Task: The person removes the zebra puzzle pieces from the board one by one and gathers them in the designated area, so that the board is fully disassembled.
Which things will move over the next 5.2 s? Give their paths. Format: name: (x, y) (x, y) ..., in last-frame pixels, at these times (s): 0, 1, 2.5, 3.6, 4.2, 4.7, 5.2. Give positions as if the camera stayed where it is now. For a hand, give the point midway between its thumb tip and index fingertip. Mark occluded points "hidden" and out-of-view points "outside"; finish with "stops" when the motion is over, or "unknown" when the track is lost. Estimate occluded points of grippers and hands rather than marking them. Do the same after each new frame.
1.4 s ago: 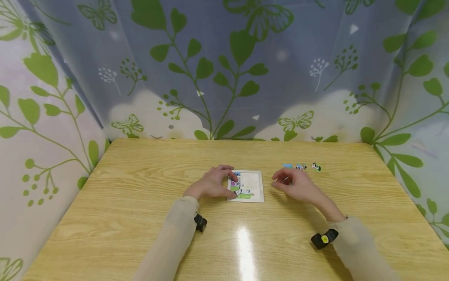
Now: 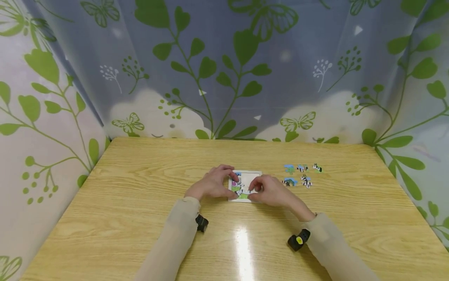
green puzzle piece with zebra legs: (244, 195) (244, 195) (274, 186) (319, 183) stops
left hand: (236, 188) (237, 187) (236, 188) (236, 188) (236, 188) (233, 177) (234, 178)
right hand: (248, 193) (248, 192) (277, 181) (319, 177) (321, 175) (305, 175) (271, 174)

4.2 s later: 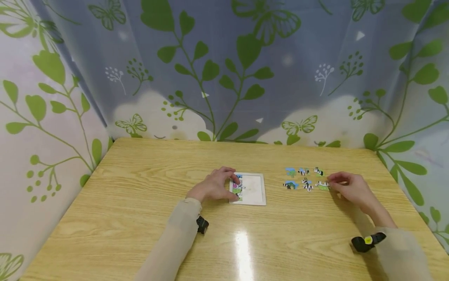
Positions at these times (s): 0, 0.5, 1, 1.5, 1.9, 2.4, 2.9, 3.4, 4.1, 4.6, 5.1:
left hand: (237, 190) (234, 180) stops
right hand: (322, 178) (306, 178) (272, 177) (248, 179) (242, 181) (241, 182) (241, 182) (241, 181) (241, 181) (241, 181) (241, 176)

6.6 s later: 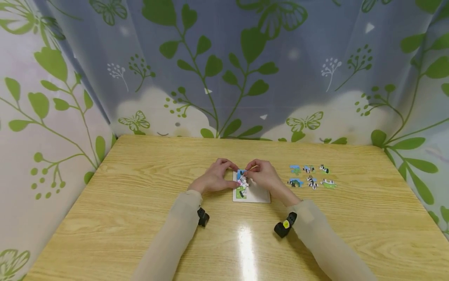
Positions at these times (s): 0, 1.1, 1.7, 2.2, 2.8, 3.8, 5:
blue puzzle piece with zebra head: (241, 175) (241, 176) (250, 178) (280, 187) (296, 199) stops
right hand: (245, 170) (244, 171) (254, 172) (281, 181) (294, 191) (293, 186) (247, 180)

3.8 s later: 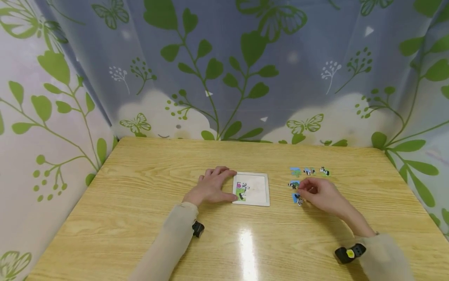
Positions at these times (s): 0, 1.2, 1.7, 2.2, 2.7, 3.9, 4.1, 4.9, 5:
puzzle piece with pink zebra nose: (241, 186) (241, 186) (241, 186) (241, 185) (241, 185) (284, 188) (294, 189) (316, 201) (316, 200)
right hand: (294, 188) (247, 183) (244, 185) (245, 183) (244, 182) (286, 183) (294, 186) (314, 195) (313, 195)

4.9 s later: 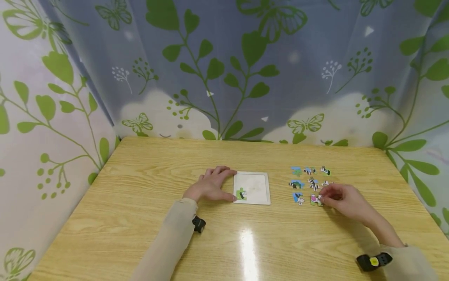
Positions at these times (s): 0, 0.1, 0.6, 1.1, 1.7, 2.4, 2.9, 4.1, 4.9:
green corner puzzle piece: (241, 194) (241, 194) (241, 194) (241, 194) (241, 194) (241, 194) (242, 195) (267, 191) (313, 196)
right hand: (314, 195) (314, 194) (312, 190) (285, 185) (259, 185) (243, 188) (242, 189) (268, 184) (310, 187)

